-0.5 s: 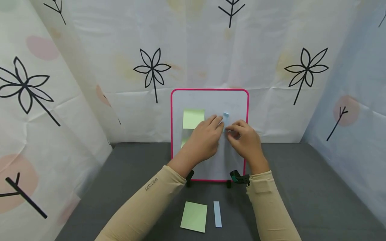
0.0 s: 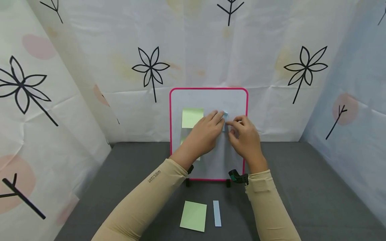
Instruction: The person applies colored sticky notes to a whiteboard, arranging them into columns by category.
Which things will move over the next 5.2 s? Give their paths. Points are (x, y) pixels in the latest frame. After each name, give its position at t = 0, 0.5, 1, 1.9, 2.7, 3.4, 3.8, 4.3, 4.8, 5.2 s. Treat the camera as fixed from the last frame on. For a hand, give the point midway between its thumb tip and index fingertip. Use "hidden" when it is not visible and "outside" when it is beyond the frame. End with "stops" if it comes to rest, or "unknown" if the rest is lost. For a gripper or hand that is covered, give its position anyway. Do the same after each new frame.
left hand: (220, 127) (220, 127) (219, 129) (219, 130) (219, 129) (219, 130) (219, 133) (218, 132) (219, 133) (219, 136)
right hand: (229, 126) (231, 123) (230, 121) stops

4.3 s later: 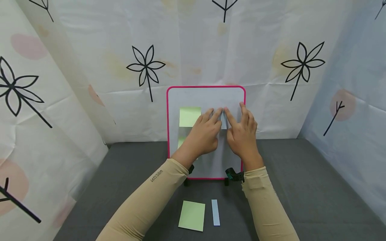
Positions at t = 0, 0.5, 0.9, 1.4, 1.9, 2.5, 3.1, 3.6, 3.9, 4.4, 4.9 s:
left hand: (215, 131) (216, 132) (216, 135) (216, 136) (216, 140) (215, 156) (211, 171) (210, 187) (212, 197) (212, 206) (213, 213)
right hand: (228, 118) (228, 118) (228, 118) (228, 119) (232, 118) (236, 120) (229, 136) (224, 168) (220, 184) (218, 200) (218, 207)

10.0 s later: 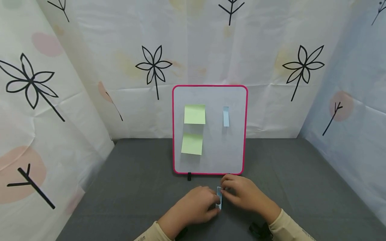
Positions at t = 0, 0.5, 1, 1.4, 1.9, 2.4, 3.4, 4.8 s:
narrow blue sticky note: (220, 196) (220, 196) (220, 193) (220, 193) (220, 192) (222, 189) (229, 176) (226, 139)
left hand: (216, 212) (217, 218) (216, 213) (216, 214) (215, 214) (214, 213) (214, 213) (218, 176)
right hand: (221, 194) (221, 194) (221, 192) (221, 192) (221, 191) (224, 188) (232, 178) (230, 143)

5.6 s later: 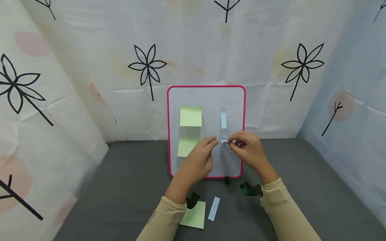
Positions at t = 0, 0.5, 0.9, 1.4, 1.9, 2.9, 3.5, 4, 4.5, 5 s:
left hand: (214, 147) (217, 151) (217, 152) (218, 152) (223, 156) (223, 157) stops
right hand: (229, 143) (227, 151) (227, 155) (230, 146) stops

